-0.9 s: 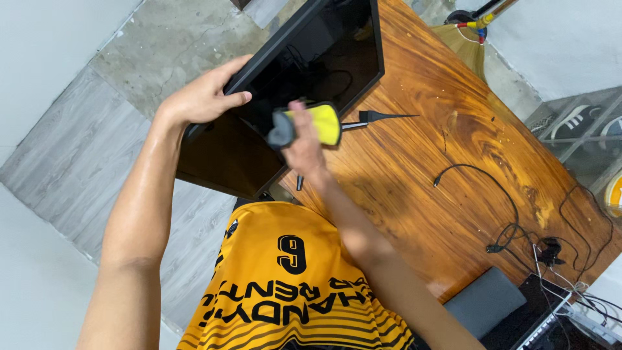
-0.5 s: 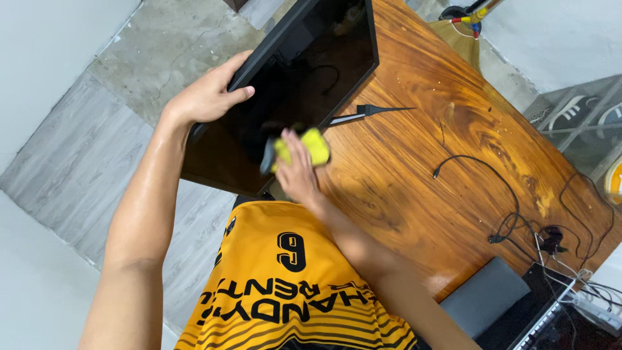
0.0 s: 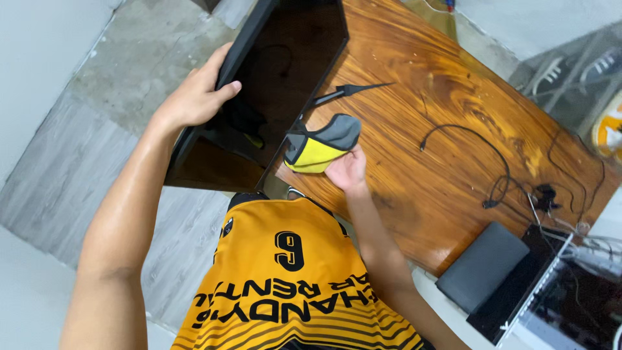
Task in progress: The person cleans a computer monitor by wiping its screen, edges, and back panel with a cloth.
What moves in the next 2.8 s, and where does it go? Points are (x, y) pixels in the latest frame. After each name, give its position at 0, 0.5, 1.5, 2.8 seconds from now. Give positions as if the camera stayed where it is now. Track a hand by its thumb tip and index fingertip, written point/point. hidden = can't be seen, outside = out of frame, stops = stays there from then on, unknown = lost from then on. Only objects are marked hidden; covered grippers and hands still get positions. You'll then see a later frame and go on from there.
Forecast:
black computer monitor: (260, 92) (304, 101) (351, 111) (424, 214)
yellow and gray cloth: (322, 145) (336, 170) (350, 194) (437, 340)
left hand: (240, 86)/(237, 40) (281, 117)/(291, 60) (337, 115)/(354, 71) outside
right hand: (348, 140)/(328, 128) (374, 163)/(346, 150) (352, 202)/(367, 200) (409, 336)/(408, 331)

